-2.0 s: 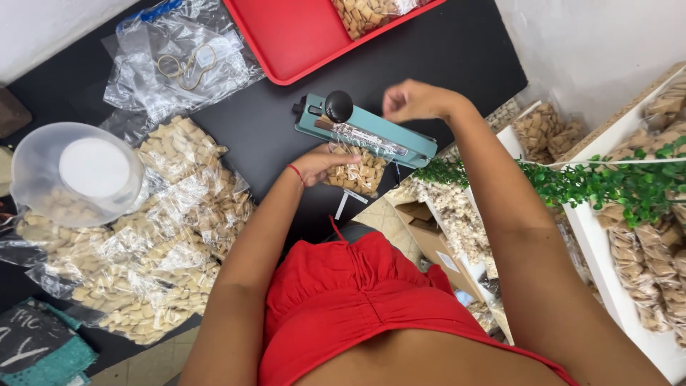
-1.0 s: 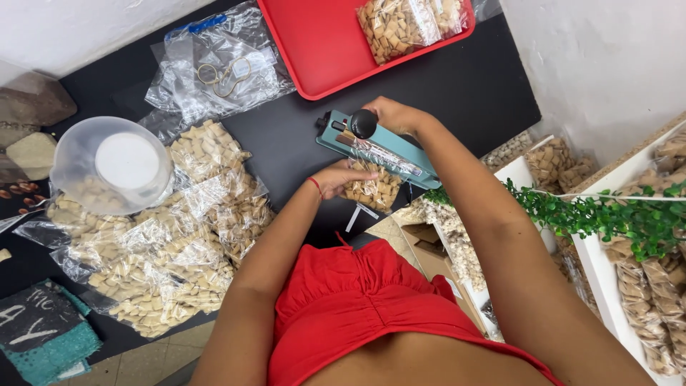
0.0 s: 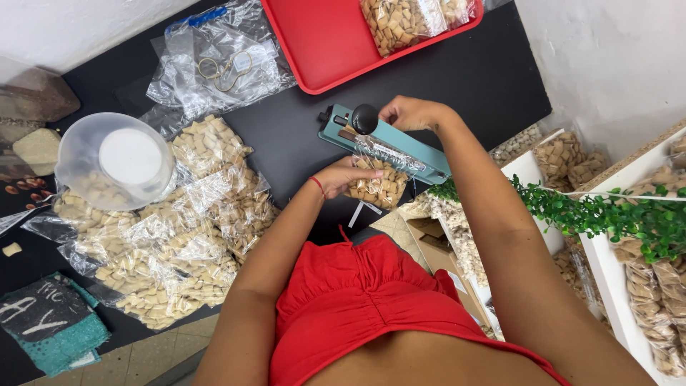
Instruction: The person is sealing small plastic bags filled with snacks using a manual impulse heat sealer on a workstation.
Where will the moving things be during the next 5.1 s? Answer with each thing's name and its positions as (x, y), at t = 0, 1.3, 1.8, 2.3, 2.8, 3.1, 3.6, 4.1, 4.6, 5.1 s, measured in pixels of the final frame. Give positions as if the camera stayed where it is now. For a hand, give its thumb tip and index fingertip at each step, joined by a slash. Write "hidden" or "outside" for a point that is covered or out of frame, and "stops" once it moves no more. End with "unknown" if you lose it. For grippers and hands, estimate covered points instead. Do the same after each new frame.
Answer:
clear bag of brown snacks: (377, 182) (342, 209) (411, 25) (372, 22) (368, 38) stops
clear bag of brown snacks: hidden hidden (261, 245) (261, 245) (261, 245) (261, 245) (261, 245) (277, 236) (286, 236) (302, 228)
left hand: (382, 174)/(380, 166) (349, 227)/(351, 181) (316, 253)/(316, 226) unknown
right hand: (383, 140)/(383, 135) (345, 195)/(345, 180) (421, 15)/(438, 37) outside/(395, 5) (390, 75)/(390, 73) (345, 187)/(341, 183) (298, 244)/(302, 227) (305, 224)/(304, 219) (375, 214)/(389, 216) (382, 223)/(385, 213)

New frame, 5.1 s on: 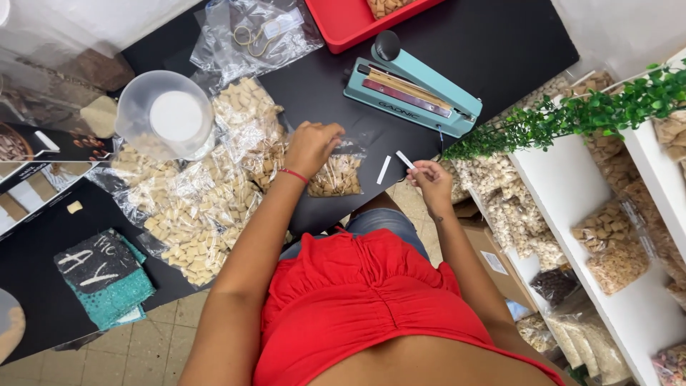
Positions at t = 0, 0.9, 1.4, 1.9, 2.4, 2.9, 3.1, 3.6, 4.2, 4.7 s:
clear bag of brown snacks: (334, 172) (334, 170) (331, 169) (329, 169) (329, 167) (337, 167) (337, 167) (338, 169) (340, 138) (377, 156)
white paper label strip: (406, 161) (352, 138) (335, 148) (331, 148) (333, 148) (341, 147) (342, 148) (344, 148) (364, 139) (386, 130)
left hand: (338, 141)/(340, 137) (332, 151)/(329, 147) (327, 152)/(324, 150) (321, 143)/(321, 143) (315, 143)/(309, 129) (319, 143)/(326, 136) (321, 144)/(327, 133) (317, 142)/(320, 136) (287, 149)/(294, 148) (371, 156)/(366, 145)
right hand: (413, 171)/(415, 162) (365, 138)/(364, 137) (350, 148)/(342, 146) (354, 160)/(338, 149) (358, 154)/(360, 125) (366, 143)/(367, 133) (365, 145)/(367, 130) (370, 146)/(368, 137) (370, 156)/(372, 152) (418, 121)/(418, 125)

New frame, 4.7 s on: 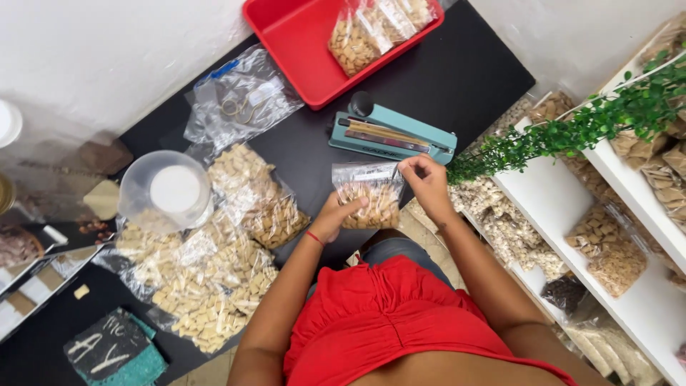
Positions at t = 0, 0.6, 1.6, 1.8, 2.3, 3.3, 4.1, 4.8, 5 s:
teal impulse heat sealer: (392, 134) (392, 134) (392, 134) (383, 138) (383, 145) (380, 142) (377, 139) (387, 131) (387, 131)
clear bag of brown snacks: (368, 199) (374, 166) (379, 163) (380, 163) (379, 163) (374, 157) (375, 159) (379, 164) (381, 168)
white paper label strip: (372, 175) (380, 139) (385, 137) (390, 139) stops
left hand: (363, 200)/(356, 189) (378, 154)/(372, 155) (382, 144)/(379, 152) (383, 145)/(380, 152) (382, 142)/(378, 151) (382, 150)/(380, 149) (382, 151)/(379, 150) (381, 154)/(378, 155) (382, 157)/(377, 156)
right hand: (400, 164)/(401, 167) (405, 142)/(404, 144) (377, 92)/(371, 85) (336, 100)/(336, 102) (326, 107)/(326, 109) (327, 109)/(331, 112) (327, 108)/(332, 111) (388, 105)/(387, 103) (427, 143)/(425, 135)

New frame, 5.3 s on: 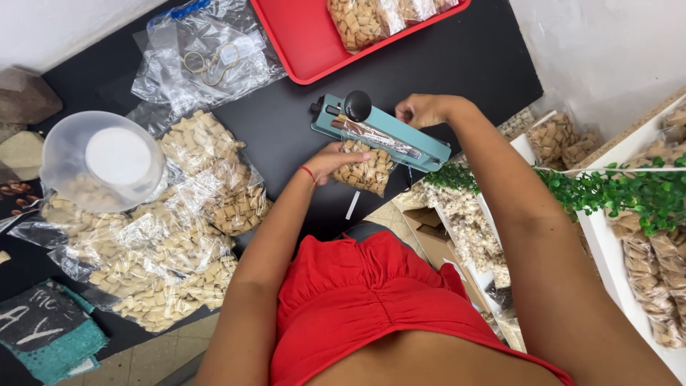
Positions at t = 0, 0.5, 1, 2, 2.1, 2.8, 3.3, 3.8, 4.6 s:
clear bag of brown snacks: (364, 167) (366, 166) (366, 165) (367, 165) (367, 165) (371, 167) (328, 159) (332, 149) (324, 3)
white paper label strip: (379, 138) (379, 138) (379, 138) (379, 138) (379, 137) (383, 139) (333, 130) (330, 119) hidden
left hand: (368, 157)/(363, 149) (369, 155)/(364, 149) (371, 154)/(365, 149) (371, 156)/(367, 148) (372, 156)/(367, 148) (374, 158)/(371, 149) (330, 168)/(322, 143) (335, 162)/(331, 121) (238, 175)/(230, 167)
right hand: (403, 137)/(403, 127) (356, 112)/(352, 108) (356, 114)/(351, 112) (360, 124)/(361, 118) (361, 125)/(363, 119) (392, 132)/(391, 130) (407, 88)/(412, 87) (339, 115)/(339, 116) outside

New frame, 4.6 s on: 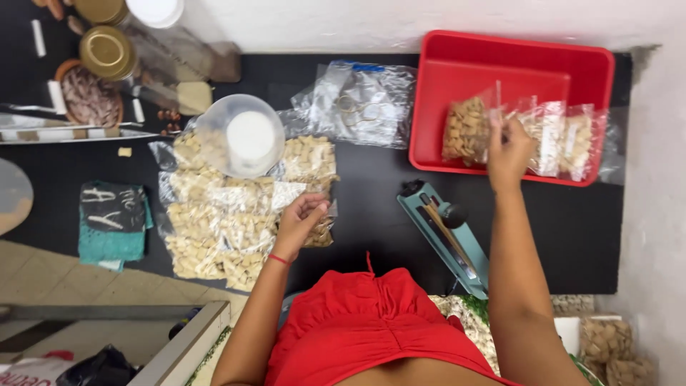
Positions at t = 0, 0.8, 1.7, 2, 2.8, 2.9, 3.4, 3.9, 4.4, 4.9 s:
clear bag of brown snacks: (472, 129) (456, 139) stops
clear bag of brown snacks: (316, 227) (306, 233) (345, 305) (353, 320) (368, 284) (367, 283) (363, 276) (356, 274) (357, 276) (360, 271)
white paper label strip: (390, 279) (390, 279) (401, 290) (406, 292) (420, 283) (419, 283) (407, 272) (372, 244) stops
left hand: (327, 207)/(323, 196) (305, 215)/(304, 201) (344, 290)/(343, 290) (354, 300)/(353, 299) (382, 248)/(375, 249) (381, 247)/(375, 249) (368, 246)/(368, 244) (367, 244)/(369, 243) (371, 240)/(376, 239) (364, 232)/(373, 230)
right hand: (494, 119)/(496, 126) (397, 253)/(396, 250) (403, 289)/(415, 297) (409, 291)/(411, 295) (426, 295)/(426, 288) (427, 296)/(426, 287) (410, 280)/(414, 277) (381, 246)/(379, 244) (390, 260)/(380, 250) (397, 260)/(403, 257)

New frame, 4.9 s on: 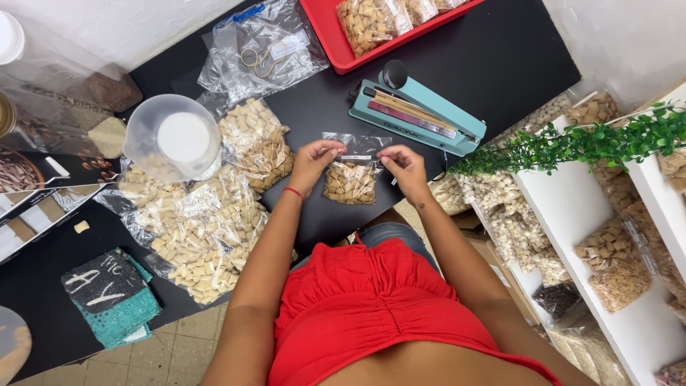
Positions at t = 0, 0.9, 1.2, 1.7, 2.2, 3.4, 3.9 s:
clear bag of brown snacks: (350, 178) (352, 177) (353, 177) (352, 185) (353, 224) (398, 144) (402, 145)
white paper label strip: (356, 158) (358, 158) (359, 157) hidden hidden (407, 114) (408, 115)
left hand: (336, 151)/(342, 143) (334, 154)/(336, 139) (334, 151)/(336, 145) (323, 168)/(322, 169) (324, 269)/(343, 201) (402, 130)/(398, 129) (409, 126)/(408, 130)
right hand: (381, 157)/(384, 151) (380, 156)/(383, 142) (384, 155)/(384, 148) (382, 173)/(385, 173) (400, 228)/(405, 223) (432, 119)/(431, 126) (437, 126)/(435, 132)

